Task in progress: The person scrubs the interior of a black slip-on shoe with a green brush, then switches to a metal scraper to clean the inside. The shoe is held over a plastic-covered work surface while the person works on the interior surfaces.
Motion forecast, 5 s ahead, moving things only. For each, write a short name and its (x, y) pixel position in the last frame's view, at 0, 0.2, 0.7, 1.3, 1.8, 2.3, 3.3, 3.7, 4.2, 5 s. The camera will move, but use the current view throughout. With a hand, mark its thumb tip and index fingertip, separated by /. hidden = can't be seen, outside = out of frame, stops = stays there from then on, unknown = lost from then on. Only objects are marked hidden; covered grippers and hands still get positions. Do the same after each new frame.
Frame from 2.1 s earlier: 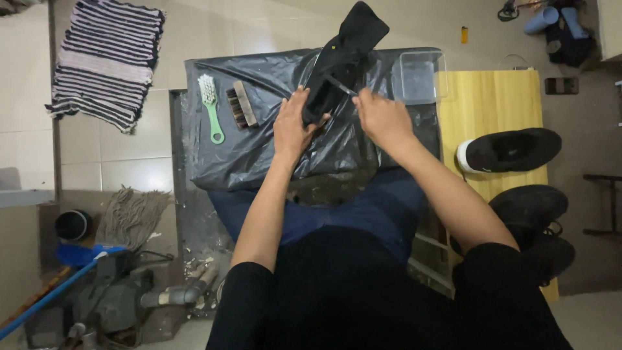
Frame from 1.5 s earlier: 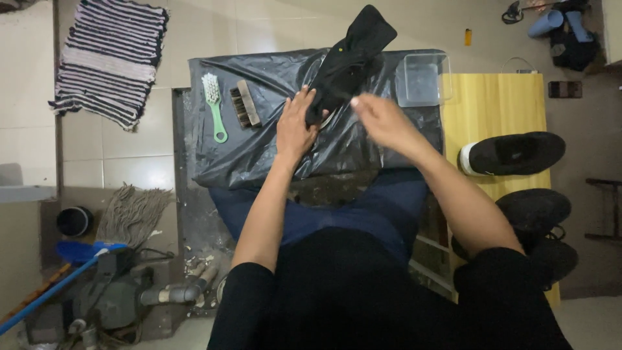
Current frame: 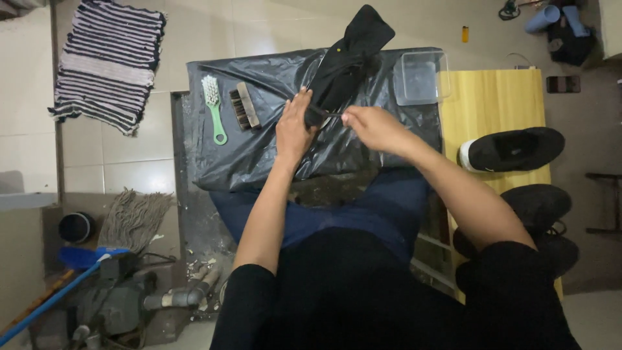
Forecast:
small metal scraper: (333, 115) (345, 80) (321, 111) (332, 101) (338, 91) (325, 111) (342, 80) (327, 106) (342, 83) (322, 98)
left hand: (316, 128)/(311, 91) (328, 117)/(310, 91) (316, 127)/(311, 92) (325, 119)/(309, 90) (323, 120)/(311, 91) (318, 124)/(311, 92) (325, 115)/(311, 91) (318, 123)/(311, 92) (325, 114)/(311, 91) (325, 114)/(308, 89)
right hand: (347, 116)/(346, 123) (358, 91)/(363, 90) (337, 123)/(330, 112) (352, 119)/(341, 106) (350, 102)/(343, 89) (340, 126)/(331, 113) (361, 94)/(352, 80) (347, 119)/(336, 110) (357, 100)/(348, 86) (347, 118)/(325, 97)

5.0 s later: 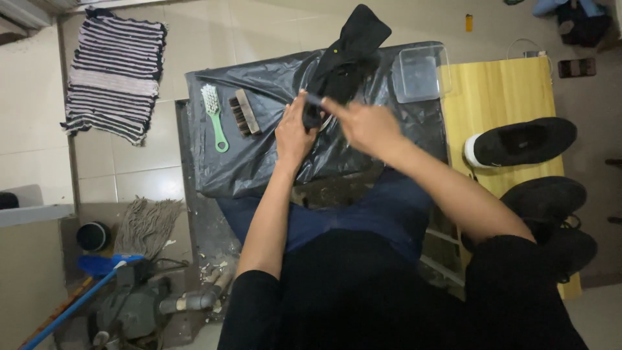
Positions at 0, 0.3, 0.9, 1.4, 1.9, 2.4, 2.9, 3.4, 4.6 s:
small metal scraper: (318, 101) (330, 90) (317, 106) (332, 81) (341, 73) (327, 98) (318, 97) (328, 88) (327, 99)
left hand: (324, 116)/(305, 92) (323, 115)/(309, 93) (318, 117)/(309, 95) (323, 114)/(310, 94) (325, 114)/(312, 96) (324, 115)/(311, 98) (317, 128)/(311, 100) (327, 122)/(312, 98) (325, 117)/(309, 95)
right hand: (345, 120)/(321, 101) (360, 107)/(337, 91) (345, 124)/(322, 109) (362, 106)/(337, 85) (368, 93)/(346, 76) (354, 114)/(332, 99) (347, 116)/(323, 101) (358, 104)/(334, 91) (356, 118)/(332, 102)

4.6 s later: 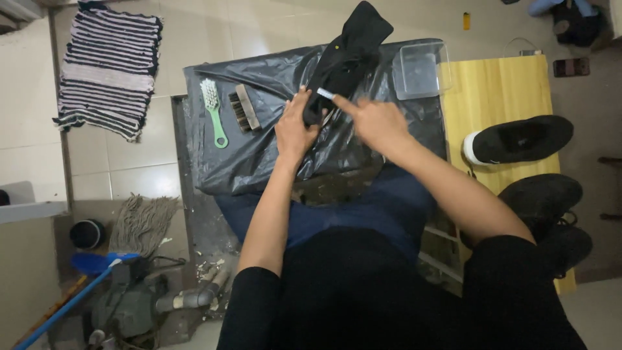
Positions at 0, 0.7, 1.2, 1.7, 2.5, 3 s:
small metal scraper: (329, 95) (321, 103) (335, 72) (356, 63) (345, 53) (328, 91)
right hand: (359, 114)/(334, 98) (348, 124)/(325, 106) (362, 96)/(339, 77) (379, 88)/(359, 68) (374, 82)/(351, 56) (354, 113)/(335, 94)

